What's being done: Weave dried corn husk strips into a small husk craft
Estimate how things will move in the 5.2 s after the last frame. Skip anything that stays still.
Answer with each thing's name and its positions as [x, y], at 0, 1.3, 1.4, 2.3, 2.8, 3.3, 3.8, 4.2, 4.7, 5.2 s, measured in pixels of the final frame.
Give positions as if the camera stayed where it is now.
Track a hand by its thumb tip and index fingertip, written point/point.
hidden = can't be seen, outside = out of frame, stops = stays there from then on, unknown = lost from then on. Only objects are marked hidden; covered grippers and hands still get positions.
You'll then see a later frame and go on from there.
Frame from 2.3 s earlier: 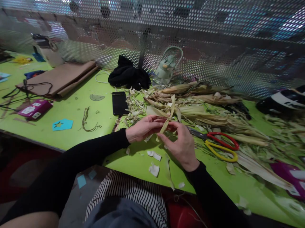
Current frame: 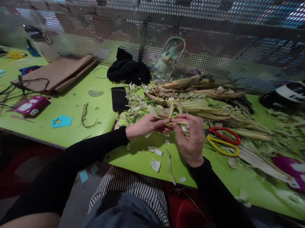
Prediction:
crossed corn husk strip craft: [169, 122] [170, 122] [169, 121] [169, 130] [170, 131] [168, 130] [169, 128] [166, 129] [170, 127] [170, 127]
left hand: [174, 120]/[173, 125] [180, 126]/[171, 133] [177, 121]/[169, 129] [168, 134]/[160, 142] [173, 132]/[165, 141] [171, 129]/[170, 135] [169, 130]/[173, 128] [165, 131]/[170, 130] [171, 130]/[173, 126] [171, 129]/[168, 124]
right hand: [172, 123]/[171, 121] [173, 121]/[171, 119] [174, 123]/[171, 119] [167, 129]/[160, 126] [176, 121]/[166, 118] [173, 128]/[166, 128] [172, 129]/[169, 129] [169, 130]/[166, 131] [173, 128]/[170, 129] [174, 128]/[170, 130]

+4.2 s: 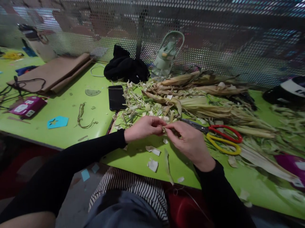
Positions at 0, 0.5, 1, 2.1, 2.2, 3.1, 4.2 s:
crossed corn husk strip craft: [164, 128] [168, 126] [168, 125] [171, 125] [170, 125] [170, 123] [172, 121]
left hand: [164, 130]/[168, 128] [169, 129]/[171, 124] [169, 128]/[166, 123] [170, 128]/[167, 124] [170, 129]/[167, 124] [171, 125]/[166, 123] [171, 118]/[165, 119]
right hand: [167, 129]/[164, 130] [171, 127]/[168, 128] [172, 127]/[168, 129] [170, 123]/[170, 124] [170, 124]/[170, 125] [173, 121]/[178, 121] [164, 125]/[166, 122]

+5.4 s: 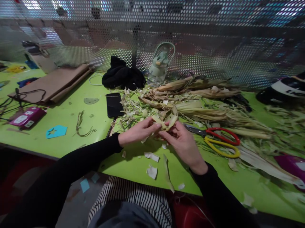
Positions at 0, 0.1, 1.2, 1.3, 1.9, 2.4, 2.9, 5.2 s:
crossed corn husk strip craft: [165, 127] [165, 128] [162, 133] [162, 136] [166, 137] [165, 122] [165, 123] [162, 117]
left hand: [164, 124]/[161, 128] [164, 125]/[164, 133] [171, 133]/[161, 139] [171, 135]/[160, 142] [172, 137]/[169, 146] [167, 127]/[170, 119] [168, 128]/[169, 120] [161, 118]/[164, 116]
right hand: [159, 132]/[161, 126] [158, 133]/[160, 126] [171, 122]/[170, 128] [167, 125]/[167, 125] [170, 124]/[169, 123] [159, 129]/[164, 131] [162, 131]/[162, 137] unknown

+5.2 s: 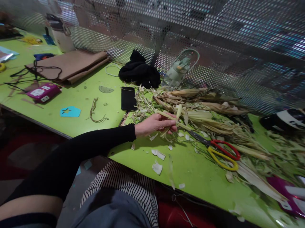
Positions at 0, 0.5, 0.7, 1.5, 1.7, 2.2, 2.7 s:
crossed corn husk strip craft: [177, 121] [175, 124] [177, 124] [174, 122] [172, 118] [171, 115] [171, 124]
left hand: [176, 122]/[179, 120] [175, 123]/[176, 122] [175, 123]/[175, 122] [178, 126]/[173, 125] [176, 119]/[171, 118] [173, 116]/[170, 114] [176, 123]/[172, 123]

